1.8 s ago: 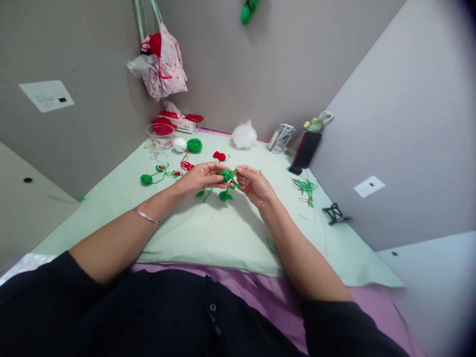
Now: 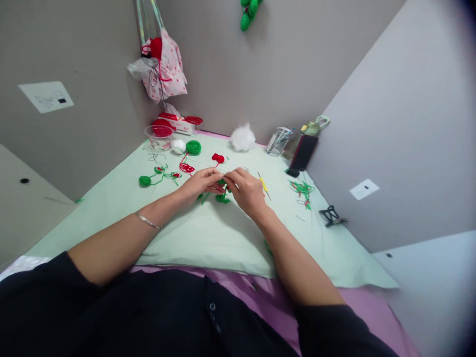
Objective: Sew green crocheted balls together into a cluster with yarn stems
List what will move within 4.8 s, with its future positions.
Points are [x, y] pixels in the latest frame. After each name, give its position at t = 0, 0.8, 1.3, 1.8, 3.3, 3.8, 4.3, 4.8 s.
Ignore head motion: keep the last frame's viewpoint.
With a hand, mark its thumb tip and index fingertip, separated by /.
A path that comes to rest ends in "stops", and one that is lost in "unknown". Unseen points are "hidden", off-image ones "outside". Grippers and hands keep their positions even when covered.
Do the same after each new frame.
green crocheted ball cluster: [222, 190] [223, 191] [222, 190] [218, 195] [220, 188] [218, 186] stops
metal yarn needle: hidden [241, 169] [241, 169] [234, 174] [229, 174] [233, 175] [224, 175] [223, 176]
left hand: [225, 173]/[224, 178] [230, 178]/[232, 184] [229, 179]/[230, 181] [231, 179]/[227, 182] [225, 173]/[225, 173] [223, 169]/[223, 170] [216, 165]/[221, 165] [219, 166]/[221, 165]
right hand: [225, 177]/[223, 183] [243, 164]/[244, 168] [241, 165]/[243, 170] [234, 168]/[236, 170] [232, 171]/[231, 168] [238, 165]/[238, 165] [230, 177]/[224, 179] [229, 179]/[223, 180]

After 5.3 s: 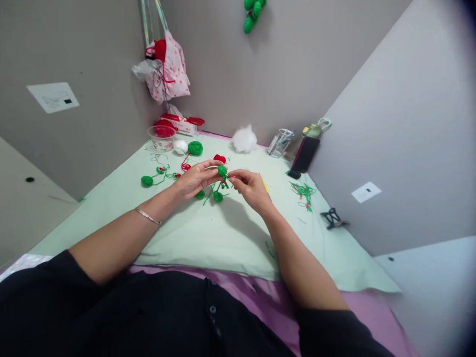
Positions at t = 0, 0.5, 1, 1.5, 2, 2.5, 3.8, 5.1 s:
green crocheted ball cluster: [221, 182] [221, 183] [218, 188] [223, 192] [220, 190] [221, 186] [222, 186] [222, 193]
metal yarn needle: [227, 177] [230, 176] [233, 175] [236, 175] [240, 167] [230, 177] hidden hidden
left hand: [222, 170]/[223, 165] [221, 172]/[222, 167] [228, 180]/[227, 174] [230, 185]/[230, 181] [226, 181]/[228, 178] [222, 174]/[224, 169] [224, 178]/[224, 171] [229, 183]/[225, 182]
right hand: [231, 179]/[226, 179] [227, 179]/[228, 180] [230, 182]/[229, 181] [240, 168]/[242, 171] [242, 168]/[243, 171] [233, 175]/[232, 175] [229, 179]/[230, 180] [246, 178]/[244, 179]

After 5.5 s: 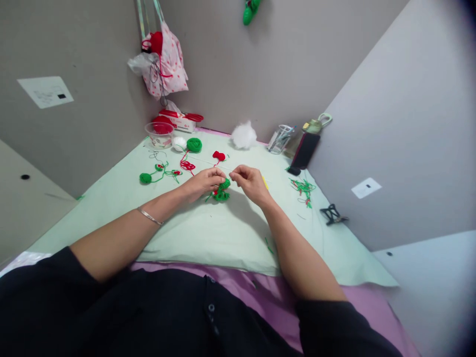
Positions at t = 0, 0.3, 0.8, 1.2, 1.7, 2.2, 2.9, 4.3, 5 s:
green crocheted ball with yarn tail: hidden hidden hidden hidden hidden hidden hidden [200, 191] [215, 196]
red-handled thread snips: hidden hidden hidden [256, 185] [254, 172] [234, 176] [253, 176] hidden [272, 192]
metal yarn needle: hidden hidden hidden hidden hidden hidden hidden [241, 165] [226, 172]
left hand: [227, 181]/[225, 180] [226, 178]/[225, 176] [227, 180]/[228, 180] [223, 174]/[227, 174] [226, 176]/[230, 174] [226, 180]/[230, 168] [225, 176]/[228, 169] [207, 177]/[204, 180] [224, 172]/[220, 175]
right hand: [230, 173]/[233, 179] [235, 167]/[237, 175] [233, 170]/[237, 176] [256, 168]/[256, 173] [257, 176]/[252, 176] [234, 177]/[236, 187] [251, 176]/[253, 177] [240, 172]/[240, 172] [230, 174]/[232, 175]

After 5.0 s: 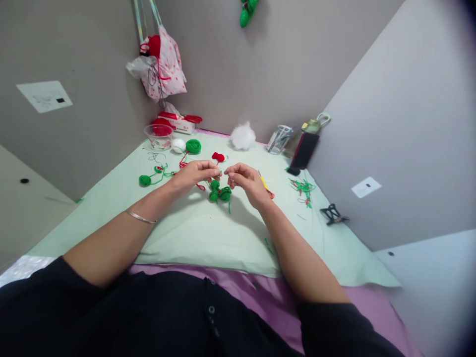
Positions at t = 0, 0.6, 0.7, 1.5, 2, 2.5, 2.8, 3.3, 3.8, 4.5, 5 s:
green crocheted ball with yarn tail: [213, 197] [203, 193] [205, 195] [203, 195] [206, 196] [210, 198] [211, 199] hidden hidden hidden hidden
left hand: [222, 173]/[218, 176] [219, 171]/[213, 168] [222, 174]/[215, 170] [225, 171]/[222, 185] [225, 181]/[233, 176] [227, 180]/[227, 182] [224, 177]/[223, 182] [218, 178]/[228, 169] stops
right hand: [228, 175]/[230, 176] [232, 174]/[233, 176] [231, 173]/[232, 175] [221, 184]/[224, 186] [233, 169]/[236, 168] [226, 175]/[228, 174] [228, 177]/[226, 178] [228, 173]/[226, 175] [229, 173]/[226, 174] [227, 176]/[226, 178] [227, 175]/[228, 178]

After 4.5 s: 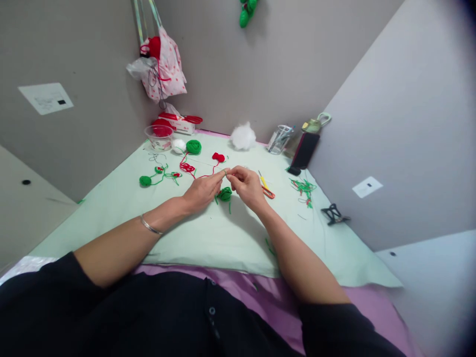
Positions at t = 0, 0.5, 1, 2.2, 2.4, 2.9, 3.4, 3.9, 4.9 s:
green crocheted ball with yarn tail: hidden hidden hidden [208, 193] [207, 193] [208, 193] [214, 191] [223, 184] [254, 166]
metal yarn needle: hidden [225, 175] [227, 174] [222, 176] [223, 175] [224, 173] [224, 171] [223, 163] [256, 157]
left hand: [219, 183]/[229, 174] [220, 180]/[229, 173] [219, 181]/[230, 175] [222, 175]/[221, 177] [221, 176]/[217, 179] [222, 173]/[219, 176] [218, 174]/[214, 177] [219, 164]/[216, 168] [233, 192]/[233, 193]
right hand: [227, 176]/[226, 178] [227, 175]/[228, 179] [226, 176]/[229, 180] [225, 179]/[224, 181] [226, 179]/[225, 181] [227, 178]/[227, 181] [232, 175]/[231, 178] [235, 168]/[236, 172] [257, 152]/[259, 158]

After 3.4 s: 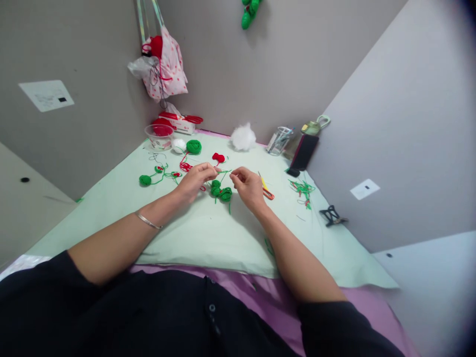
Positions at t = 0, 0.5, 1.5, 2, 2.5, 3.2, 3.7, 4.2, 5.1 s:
green crocheted ball with yarn tail: [214, 191] [223, 184] [254, 167] [260, 197] [229, 170] [230, 177] [231, 176] [237, 171] [230, 178]
metal yarn needle: [225, 172] [223, 164] [256, 158] [267, 154] hidden hidden hidden hidden [241, 167]
left hand: [218, 174]/[215, 177] [219, 164]/[217, 168] [233, 192]/[234, 194] [221, 190]/[227, 187] [222, 186]/[223, 187] [222, 170]/[220, 171] [227, 183]/[228, 175] [228, 182]/[226, 178] [228, 178]/[232, 180]
right hand: [232, 176]/[231, 178] [235, 169]/[236, 172] [258, 153]/[259, 160] [267, 155]/[267, 156] [230, 182]/[226, 186] [222, 191]/[227, 194] [233, 170]/[234, 175] [241, 165]/[241, 171] [242, 166]/[239, 170]

